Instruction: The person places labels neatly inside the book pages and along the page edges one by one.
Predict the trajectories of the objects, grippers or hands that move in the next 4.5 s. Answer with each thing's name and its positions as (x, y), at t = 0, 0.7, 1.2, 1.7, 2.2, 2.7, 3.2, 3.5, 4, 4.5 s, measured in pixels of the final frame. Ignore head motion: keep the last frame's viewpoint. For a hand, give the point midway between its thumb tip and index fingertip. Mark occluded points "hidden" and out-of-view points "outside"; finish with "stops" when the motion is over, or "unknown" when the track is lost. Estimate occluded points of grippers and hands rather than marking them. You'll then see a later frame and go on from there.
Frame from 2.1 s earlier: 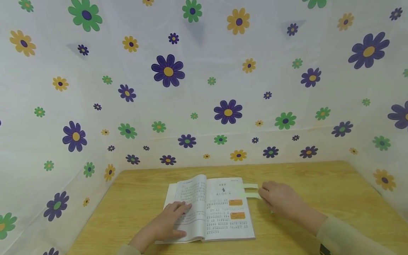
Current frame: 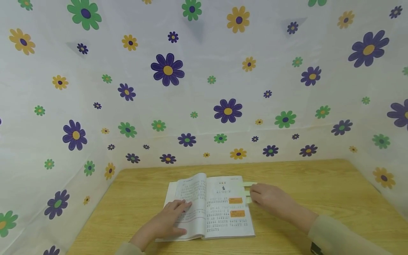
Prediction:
pale green sticky label: (248, 200) (246, 201) (245, 201) (244, 202) (243, 202) (243, 203) stops
right hand: (244, 195) (240, 196) (237, 196) (236, 197) (238, 200) (237, 200) stops

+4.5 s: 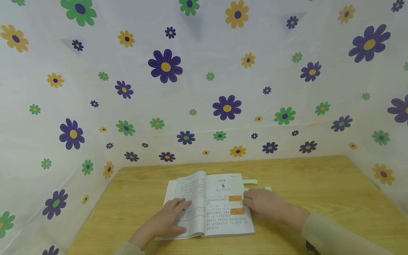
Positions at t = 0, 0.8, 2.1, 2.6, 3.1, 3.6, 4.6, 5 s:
right hand: (236, 201) (234, 201) (233, 201) (234, 201) (234, 204) (235, 205) (241, 207) (244, 207)

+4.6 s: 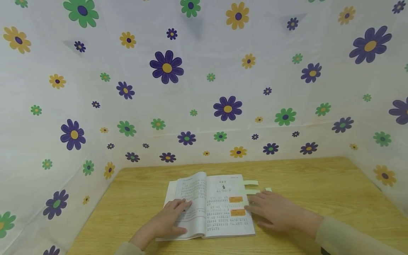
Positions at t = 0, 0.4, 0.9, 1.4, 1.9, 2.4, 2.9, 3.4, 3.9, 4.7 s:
pale green sticky label: (244, 204) (245, 203) (248, 203) (249, 204) (250, 203) stops
right hand: (241, 209) (243, 209) (247, 208) (251, 206) (253, 203) (256, 201) (258, 197) (260, 193) stops

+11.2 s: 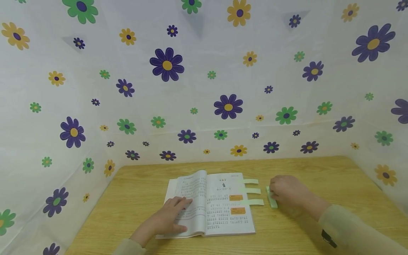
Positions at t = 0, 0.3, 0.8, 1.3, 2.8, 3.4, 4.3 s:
pale green sticky label: (272, 197) (271, 196) (271, 195) (270, 193) (268, 193) (265, 193) (264, 194)

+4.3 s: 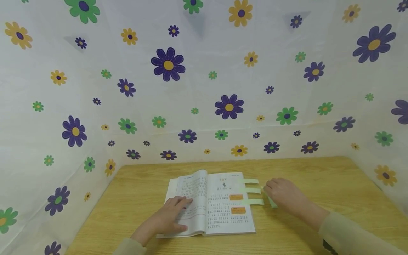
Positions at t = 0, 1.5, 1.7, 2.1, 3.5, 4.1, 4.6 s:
pale green sticky label: (264, 193) (263, 196) (263, 197) (260, 199) (256, 201) (253, 203) (250, 206)
right hand: (259, 187) (257, 189) (257, 189) (255, 190) (250, 194) (249, 195) (246, 199)

